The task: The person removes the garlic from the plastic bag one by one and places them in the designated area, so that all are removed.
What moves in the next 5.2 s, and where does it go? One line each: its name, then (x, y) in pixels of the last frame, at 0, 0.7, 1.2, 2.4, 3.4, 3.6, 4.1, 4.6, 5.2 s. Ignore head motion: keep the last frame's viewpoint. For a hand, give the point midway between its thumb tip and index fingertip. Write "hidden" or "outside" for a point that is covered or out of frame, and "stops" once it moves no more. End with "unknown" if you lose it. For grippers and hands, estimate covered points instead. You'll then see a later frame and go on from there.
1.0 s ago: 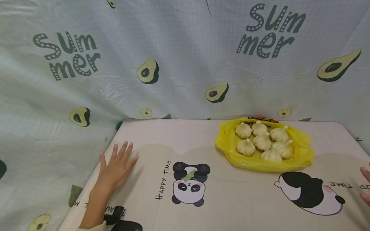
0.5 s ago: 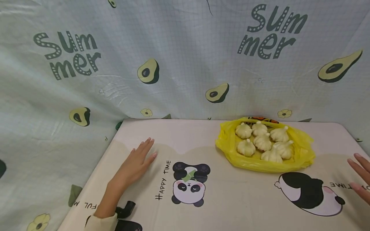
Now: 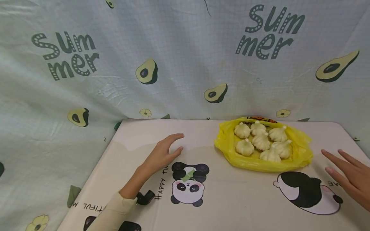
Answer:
left hand: (181, 142) (214, 138) (234, 137) (246, 141) stops
right hand: (321, 158) (304, 146) (294, 145) (295, 149) (294, 151) stops

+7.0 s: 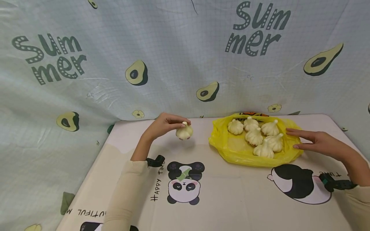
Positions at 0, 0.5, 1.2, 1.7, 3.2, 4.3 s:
white garlic bulb: (184, 132) (172, 134) (165, 133) (163, 138) (158, 128) (161, 128)
left hand: (185, 125) (172, 127) (163, 127) (163, 133) (156, 121) (159, 122)

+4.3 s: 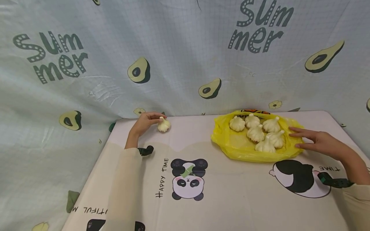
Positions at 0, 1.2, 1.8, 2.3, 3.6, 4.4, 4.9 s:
left hand: (161, 119) (199, 113) (231, 117) (249, 121) (262, 127) (259, 131) (258, 131)

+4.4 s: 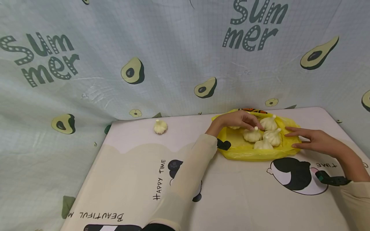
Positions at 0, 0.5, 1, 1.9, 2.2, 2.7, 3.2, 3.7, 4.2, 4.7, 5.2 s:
white garlic bulb: (252, 135) (250, 136) (248, 138) (230, 134) (219, 133) (206, 130) (195, 130) (187, 132) (179, 134) (179, 133) (178, 129)
left hand: (255, 130) (254, 130) (253, 133) (236, 127) (225, 125) (210, 125) (197, 125) (187, 127) (180, 128) (179, 127) (177, 124)

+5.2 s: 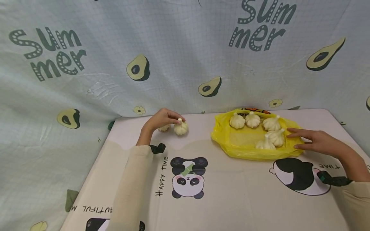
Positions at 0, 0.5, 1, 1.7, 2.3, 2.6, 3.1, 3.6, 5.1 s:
white garlic bulb: (181, 128) (179, 127) (179, 125) (178, 124) (173, 124) stops
left hand: (180, 122) (179, 122) (178, 120) (178, 119) (173, 118) (174, 118) (175, 113) (198, 113) (263, 134)

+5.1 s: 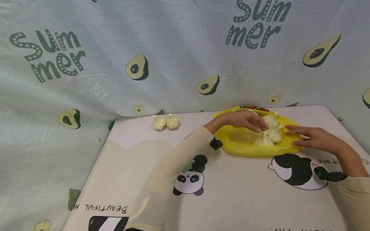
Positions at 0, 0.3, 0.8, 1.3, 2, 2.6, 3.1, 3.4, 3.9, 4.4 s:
white garlic bulb: (264, 141) (264, 141) (264, 141) (264, 142) (263, 143) (254, 134) (244, 130) (236, 128) (221, 128) (205, 128)
left hand: (261, 131) (264, 133) (265, 135) (268, 137) (266, 138) (258, 128) (250, 123) (240, 121) (223, 121) (207, 121)

